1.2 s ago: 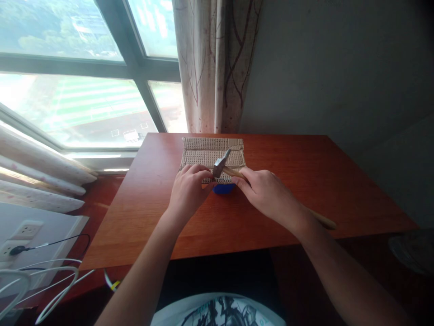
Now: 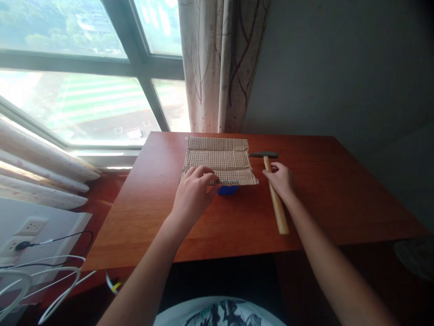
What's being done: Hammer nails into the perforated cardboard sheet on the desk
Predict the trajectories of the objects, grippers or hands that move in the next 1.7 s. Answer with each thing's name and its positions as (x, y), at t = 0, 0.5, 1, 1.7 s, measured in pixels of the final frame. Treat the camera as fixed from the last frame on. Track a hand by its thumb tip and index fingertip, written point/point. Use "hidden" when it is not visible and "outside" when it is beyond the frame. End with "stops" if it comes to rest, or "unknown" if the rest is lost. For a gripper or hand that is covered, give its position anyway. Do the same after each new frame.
wooden-handled hammer: (274, 190) (260, 184) stops
left hand: (218, 184)/(218, 183) (218, 184)/(218, 183) (208, 204)/(210, 204) (218, 177)/(223, 188)
right hand: (266, 171)/(267, 168) (252, 165)/(254, 165) (253, 160)/(255, 162) (255, 170)/(251, 162)

